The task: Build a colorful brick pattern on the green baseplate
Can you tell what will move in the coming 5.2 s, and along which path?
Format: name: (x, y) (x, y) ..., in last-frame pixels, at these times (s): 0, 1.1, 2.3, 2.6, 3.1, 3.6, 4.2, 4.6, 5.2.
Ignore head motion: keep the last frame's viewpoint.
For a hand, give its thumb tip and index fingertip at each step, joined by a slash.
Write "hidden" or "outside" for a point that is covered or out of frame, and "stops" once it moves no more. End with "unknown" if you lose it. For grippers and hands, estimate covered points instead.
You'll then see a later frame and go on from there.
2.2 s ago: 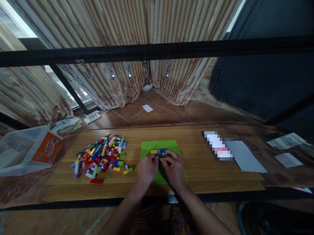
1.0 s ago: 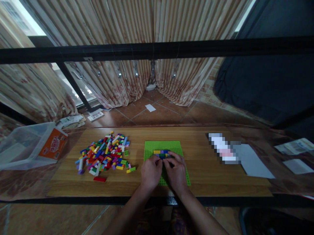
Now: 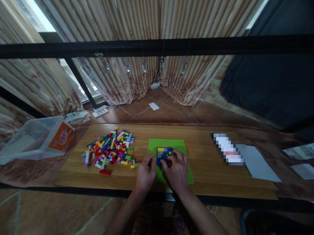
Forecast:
blue brick: (164, 157) (163, 160) (172, 154) (175, 154) (166, 155) stops
right hand: (162, 160)/(167, 160) (168, 160)/(166, 158) (176, 156)/(175, 155) (179, 156)/(179, 154) (169, 157)/(168, 156) (172, 155)/(171, 155) (173, 155)/(172, 153) (170, 158)/(169, 154) (170, 158)/(169, 157)

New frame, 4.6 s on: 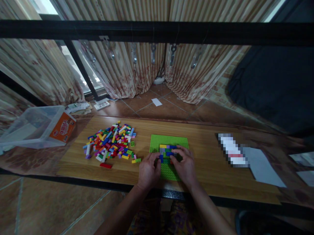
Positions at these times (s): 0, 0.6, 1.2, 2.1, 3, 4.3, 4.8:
blue brick: (169, 154) (169, 154) (170, 154) (171, 155) (171, 154) (157, 154) (140, 148)
left hand: (158, 160)/(161, 156) (158, 161)/(161, 156) (157, 161)/(161, 156) (159, 164)/(162, 158) (159, 163)/(162, 159) (130, 162)/(133, 158) (93, 153)/(95, 149)
right hand: (172, 155)/(172, 152) (172, 155)/(171, 154) (175, 153)/(174, 152) (172, 157)/(173, 153) (171, 157)/(173, 154) (154, 156)/(158, 156) (136, 149)/(140, 150)

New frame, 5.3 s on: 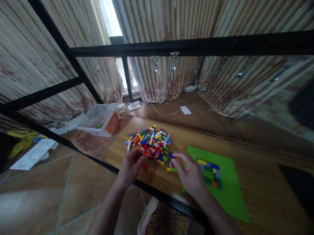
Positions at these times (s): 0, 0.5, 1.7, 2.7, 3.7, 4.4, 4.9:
orange brick: (146, 153) (174, 181) (186, 184) (181, 189) (160, 168) stops
yellow brick: hidden hidden hidden hidden (150, 169) (182, 182) (226, 179)
left hand: (147, 157)/(147, 155) (176, 183)/(176, 183) (153, 166)/(156, 161) (141, 133)/(140, 135) (152, 169)/(151, 165) (183, 185)/(181, 179) (199, 179)/(201, 172)
right hand: (174, 160)/(172, 156) (178, 187)/(172, 179) (191, 185)/(186, 182) (186, 188)/(181, 184) (166, 168)/(162, 164) (184, 188)/(180, 180) (231, 184)/(227, 179)

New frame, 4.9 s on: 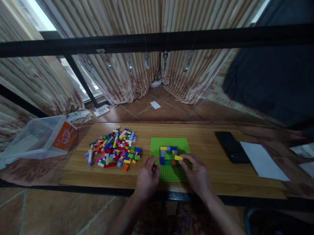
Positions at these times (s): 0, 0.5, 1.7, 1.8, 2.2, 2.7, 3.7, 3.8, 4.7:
yellow brick: (179, 158) (168, 156) stops
right hand: (181, 161)/(180, 157) (170, 157)/(170, 157) (167, 160)/(165, 154) (168, 160)/(165, 155) (168, 161)/(166, 156) (168, 160)/(166, 158) (165, 157)/(167, 154) (165, 157)/(167, 154) (170, 160)/(167, 162)

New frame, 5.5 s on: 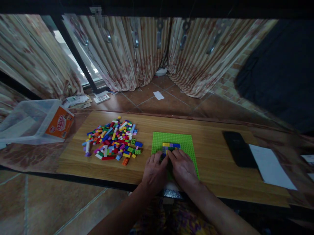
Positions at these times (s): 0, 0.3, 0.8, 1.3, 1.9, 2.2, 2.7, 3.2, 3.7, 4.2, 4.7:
blue brick: (139, 144) (139, 144) (139, 144) (139, 144) (139, 144) (146, 146) (159, 149) (173, 153) stops
left hand: (164, 166)/(168, 155) (164, 165)/(169, 155) (169, 167)/(171, 155) (173, 167)/(171, 155) (135, 154)/(137, 146) (139, 145)/(139, 144) (161, 152)/(161, 149) (171, 158)/(177, 149) (169, 157)/(173, 152) (171, 159)/(172, 152) (171, 159)/(172, 152)
right hand: (172, 159)/(167, 153) (174, 160)/(166, 152) (194, 172)/(187, 166) (190, 172)/(186, 167) (189, 175)/(186, 168) (190, 173)/(185, 167) stops

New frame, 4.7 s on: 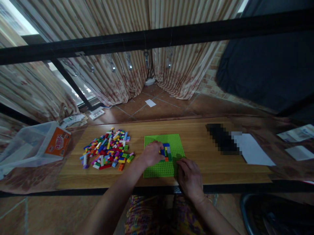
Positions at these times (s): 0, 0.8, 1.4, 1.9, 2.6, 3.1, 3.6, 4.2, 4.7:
left hand: (163, 158)/(163, 152) (162, 158)/(162, 152) (159, 154)/(159, 150) (164, 153)/(154, 140) (163, 153)/(156, 140) (158, 148)/(155, 141) (159, 150)/(155, 140) (162, 154)/(156, 141) (162, 156)/(155, 141)

